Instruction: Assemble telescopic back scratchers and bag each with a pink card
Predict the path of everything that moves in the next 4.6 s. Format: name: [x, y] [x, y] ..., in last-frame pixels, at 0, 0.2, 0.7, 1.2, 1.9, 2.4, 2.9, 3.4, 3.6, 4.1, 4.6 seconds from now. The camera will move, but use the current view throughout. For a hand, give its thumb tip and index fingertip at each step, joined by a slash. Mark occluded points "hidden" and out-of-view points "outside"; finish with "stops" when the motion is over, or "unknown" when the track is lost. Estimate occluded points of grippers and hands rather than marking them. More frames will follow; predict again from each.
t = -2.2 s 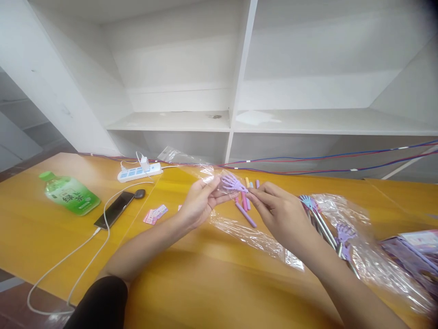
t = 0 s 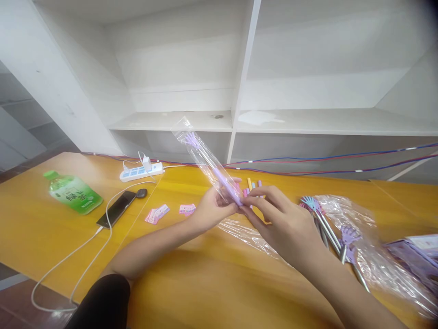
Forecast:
purple back scratcher with fitted grip: [214, 170] [215, 169] [207, 167] [217, 173] [218, 175] [218, 171] [221, 171] [230, 170] [231, 172] [243, 185] [240, 190]
clear plastic sleeve bag: [207, 161] [207, 161] [199, 159] [211, 165] [212, 168] [213, 163] [217, 162] [228, 164] [229, 166] [242, 177] [238, 183]
left hand: [250, 203]/[241, 182] [249, 204]/[242, 183] [231, 184]/[234, 189] [240, 193]/[240, 191] [253, 220]/[248, 198] [246, 210]/[244, 205] [242, 208]/[239, 200] [243, 208]/[238, 193] [243, 210]/[242, 194] [206, 212]/[209, 198] [188, 219]/[184, 208]
right hand: [249, 205]/[246, 201] [248, 205]/[244, 202] [250, 211]/[248, 207] [251, 210]/[241, 211] [243, 198]/[244, 195] [240, 198]/[242, 191] [238, 200]/[243, 213] [242, 200]/[243, 213] [243, 198]/[245, 213] [235, 196]/[239, 202] [234, 200]/[239, 207]

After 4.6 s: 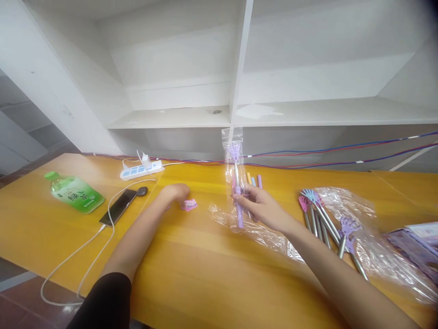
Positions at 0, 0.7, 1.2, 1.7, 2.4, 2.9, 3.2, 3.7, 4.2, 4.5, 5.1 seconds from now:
purple back scratcher with fitted grip: [237, 185] [219, 214] [209, 233] [212, 236] [227, 256] [224, 256] [222, 255] [220, 263] [219, 262] [221, 269] [219, 266]
clear plastic sleeve bag: [236, 178] [216, 205] [210, 229] [214, 232] [227, 252] [225, 251] [223, 250] [220, 256] [220, 256] [222, 262] [220, 260]
pink card: [189, 204] [210, 169] [223, 194] [214, 195] [228, 190] [239, 195] [237, 186] [236, 185] hidden hidden hidden
left hand: [188, 215]/[184, 204] [217, 176]/[219, 177] [241, 205]/[241, 196] [229, 189]/[233, 176] [235, 209]/[238, 174] [237, 204]/[238, 180] [236, 190]/[235, 194] [232, 184]/[230, 187] [232, 185]/[228, 190] [233, 185]/[230, 196] [230, 183]/[225, 193]
right hand: [232, 195]/[237, 201] [218, 227]/[223, 226] [241, 193]/[237, 184] [239, 201]/[240, 207] [245, 197]/[233, 189] [243, 197]/[240, 195] [240, 195]/[242, 187] [250, 185]/[246, 184] [246, 193]/[242, 190] [247, 198]/[232, 188] [239, 204]/[231, 200]

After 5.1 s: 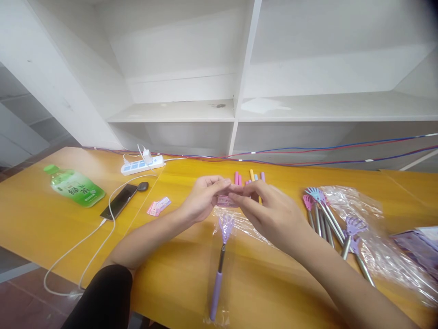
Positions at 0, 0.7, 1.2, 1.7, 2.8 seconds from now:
purple back scratcher with fitted grip: [221, 265] [223, 266] [227, 246] [225, 244] [226, 248]
clear plastic sleeve bag: [222, 259] [224, 260] [229, 240] [228, 237] [228, 241]
pink card: [229, 197] [232, 201] [245, 192] [243, 187] [244, 191]
left hand: [234, 180]/[228, 190] [237, 182]/[234, 189] [251, 201]/[255, 197] [246, 194]/[250, 200] [243, 199]/[252, 200]
right hand: [243, 201]/[234, 197] [243, 196]/[241, 192] [260, 185]/[254, 181] [255, 194]/[243, 187] [248, 193]/[251, 187]

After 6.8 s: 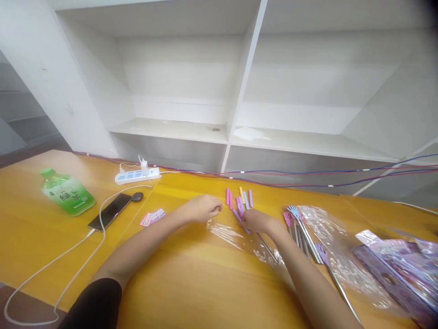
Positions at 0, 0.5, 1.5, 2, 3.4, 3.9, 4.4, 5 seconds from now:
purple claw with telescopic steel shaft: [257, 234] [242, 218] [287, 184] [284, 188] [274, 180] [268, 187] [261, 192] [259, 194]
purple handle grip: [240, 219] [231, 194] [214, 178] [219, 181] [205, 175] [204, 180] [204, 183] [206, 186]
left hand: [216, 209]/[219, 213] [236, 204]/[231, 199] [197, 175]/[209, 173] [201, 178]/[213, 175] [204, 178]/[206, 175] [207, 184]/[207, 180] [211, 188]/[207, 184] [214, 191]/[210, 187]
right hand: [237, 222]/[245, 225] [230, 197]/[232, 206] [305, 172]/[299, 178] [304, 174]/[299, 183] [314, 175]/[302, 163] [289, 190]/[288, 192] [283, 195]/[274, 192] [278, 198]/[267, 194]

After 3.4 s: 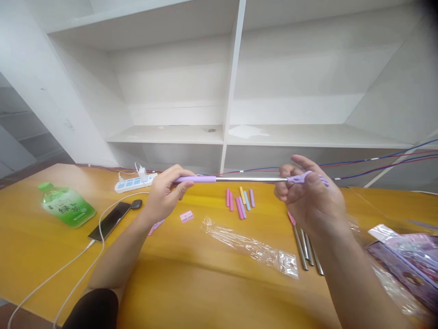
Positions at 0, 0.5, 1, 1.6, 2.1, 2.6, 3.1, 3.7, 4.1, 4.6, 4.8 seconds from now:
purple claw with telescopic steel shaft: [267, 180] [259, 188] [253, 193] [250, 196] [251, 196] [252, 195] [250, 196] [250, 198] stops
purple handle grip: [196, 179] [196, 184] [196, 187] [199, 190] [201, 189] [200, 187] [202, 188] [205, 190] [207, 191] stops
left hand: [192, 182]/[195, 179] [196, 189]/[197, 185] [200, 192]/[197, 188] [204, 195]/[199, 191] [206, 200]/[201, 177] [200, 211]/[196, 164] [198, 211]/[199, 167] [202, 213]/[206, 173] [203, 213]/[208, 176] stops
right hand: [304, 173]/[293, 160] [282, 189]/[283, 192] [278, 195]/[268, 192] [272, 199]/[261, 194] [270, 196]/[261, 195] [270, 194]/[262, 194] [268, 195]/[259, 195] [268, 197]/[257, 196] [266, 199]/[255, 197] stops

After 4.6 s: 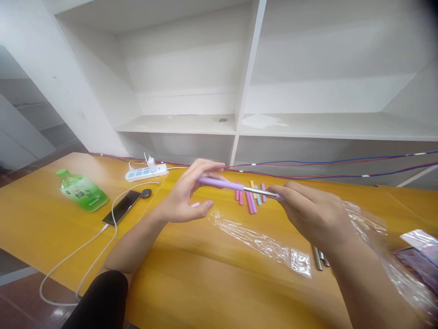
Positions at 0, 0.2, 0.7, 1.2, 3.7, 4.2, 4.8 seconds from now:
purple claw with telescopic steel shaft: [267, 193] [264, 193] [252, 193] [243, 194] [312, 165] [308, 164] [238, 193]
purple handle grip: [220, 184] [219, 183] [214, 183] [210, 192] [158, 161] [152, 162] [205, 192]
left hand: [216, 206]/[225, 168] [216, 206]/[225, 168] [221, 193]/[219, 179] [229, 199]/[213, 198] [159, 157]/[160, 166] [151, 161]/[153, 168] [206, 192]/[206, 196]
right hand: [285, 193]/[271, 192] [283, 194]/[269, 193] [261, 198]/[256, 196] [261, 193]/[251, 192] unknown

